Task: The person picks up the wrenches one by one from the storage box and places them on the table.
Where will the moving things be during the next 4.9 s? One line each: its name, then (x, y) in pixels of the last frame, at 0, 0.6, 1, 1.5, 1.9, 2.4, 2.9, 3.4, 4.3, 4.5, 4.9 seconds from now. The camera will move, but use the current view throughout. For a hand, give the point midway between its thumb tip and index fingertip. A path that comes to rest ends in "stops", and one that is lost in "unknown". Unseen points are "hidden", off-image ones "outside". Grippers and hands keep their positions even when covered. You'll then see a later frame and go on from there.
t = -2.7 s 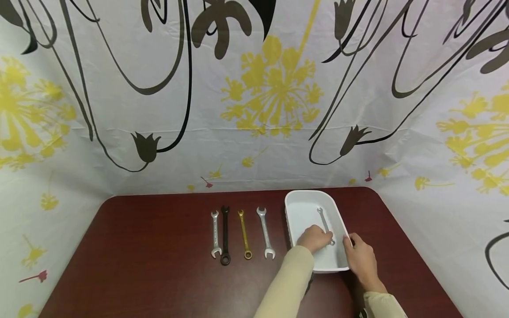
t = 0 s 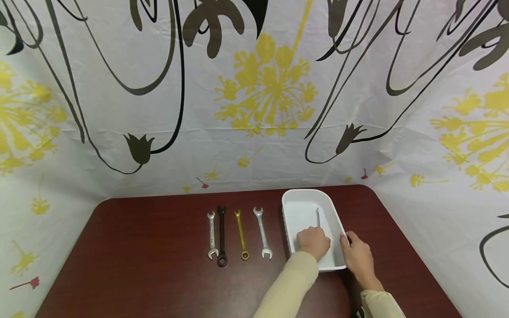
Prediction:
small silver combination wrench: (319, 224) (320, 224) (322, 224) (326, 224) (323, 219) (317, 207) (302, 203) (281, 205) (240, 209) (233, 208) (218, 211)
left hand: (328, 241) (328, 237) (328, 235) (329, 232) (328, 229) (322, 221) (307, 217) (287, 218) (245, 220) (239, 219) (224, 222)

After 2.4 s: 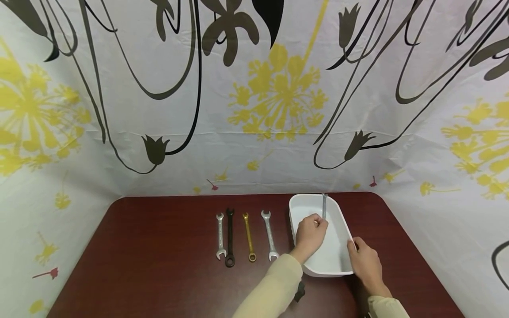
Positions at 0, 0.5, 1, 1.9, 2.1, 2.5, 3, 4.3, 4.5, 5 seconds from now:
small silver combination wrench: (324, 211) (310, 207) (289, 207) (249, 210) (242, 209) (228, 212) (211, 218) (208, 230) stops
left hand: (329, 225) (314, 221) (294, 221) (254, 221) (247, 220) (233, 223) (216, 231) (213, 241) stops

